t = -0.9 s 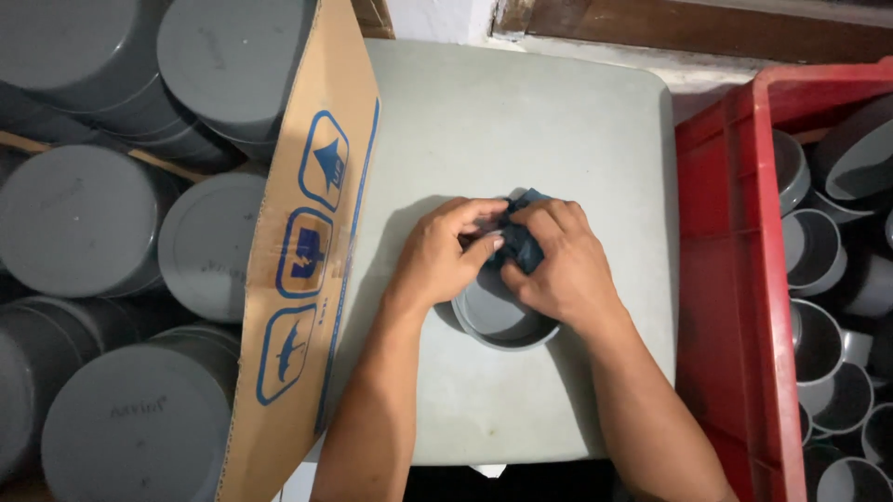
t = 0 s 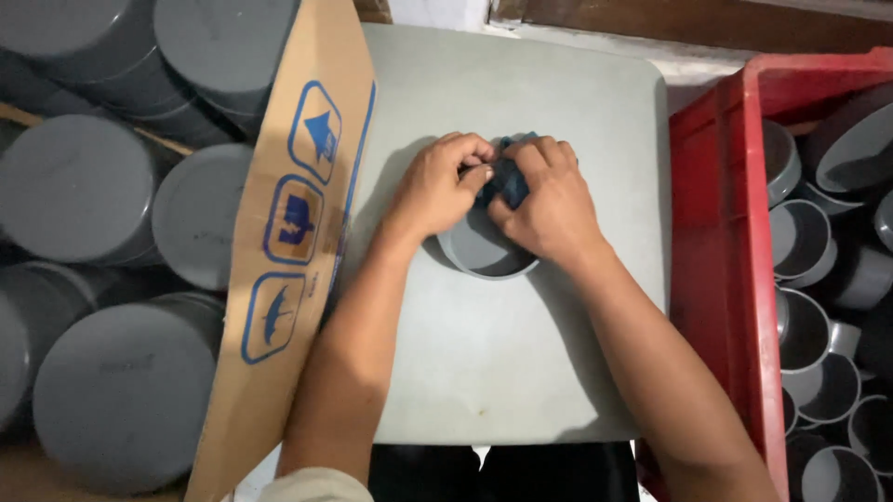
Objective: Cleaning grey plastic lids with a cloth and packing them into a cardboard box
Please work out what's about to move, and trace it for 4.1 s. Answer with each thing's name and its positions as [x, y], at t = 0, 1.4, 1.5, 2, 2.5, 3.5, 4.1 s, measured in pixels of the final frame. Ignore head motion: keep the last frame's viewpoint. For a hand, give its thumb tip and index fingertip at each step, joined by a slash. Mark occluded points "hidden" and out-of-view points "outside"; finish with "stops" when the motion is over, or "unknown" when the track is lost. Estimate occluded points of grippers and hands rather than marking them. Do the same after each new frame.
grey plastic lid: [488, 223] [501, 239] [500, 253] [499, 251] [498, 270] [502, 262] [491, 255]
dark blue cloth: [509, 173] [538, 196] [538, 203] [538, 201] [527, 216] [556, 211] [541, 212]
left hand: [487, 170]/[493, 161] [475, 201]/[478, 180] [483, 217]/[489, 191] [489, 213]/[493, 183] [488, 224]/[496, 190] [495, 219]/[508, 207] [477, 208]/[489, 186]
right hand: [495, 204]/[505, 156] [516, 226]/[532, 182] [507, 237]/[519, 191] [510, 233]/[521, 189] [503, 249]/[507, 200] [513, 244]/[522, 195] [505, 241]/[516, 191]

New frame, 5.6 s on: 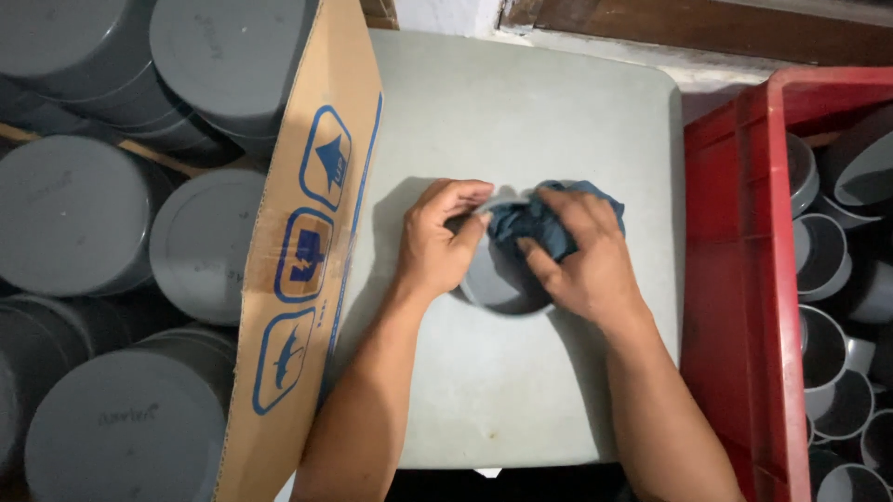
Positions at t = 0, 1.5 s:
left hand: [488, 213]/[492, 188] [492, 224]/[502, 212]

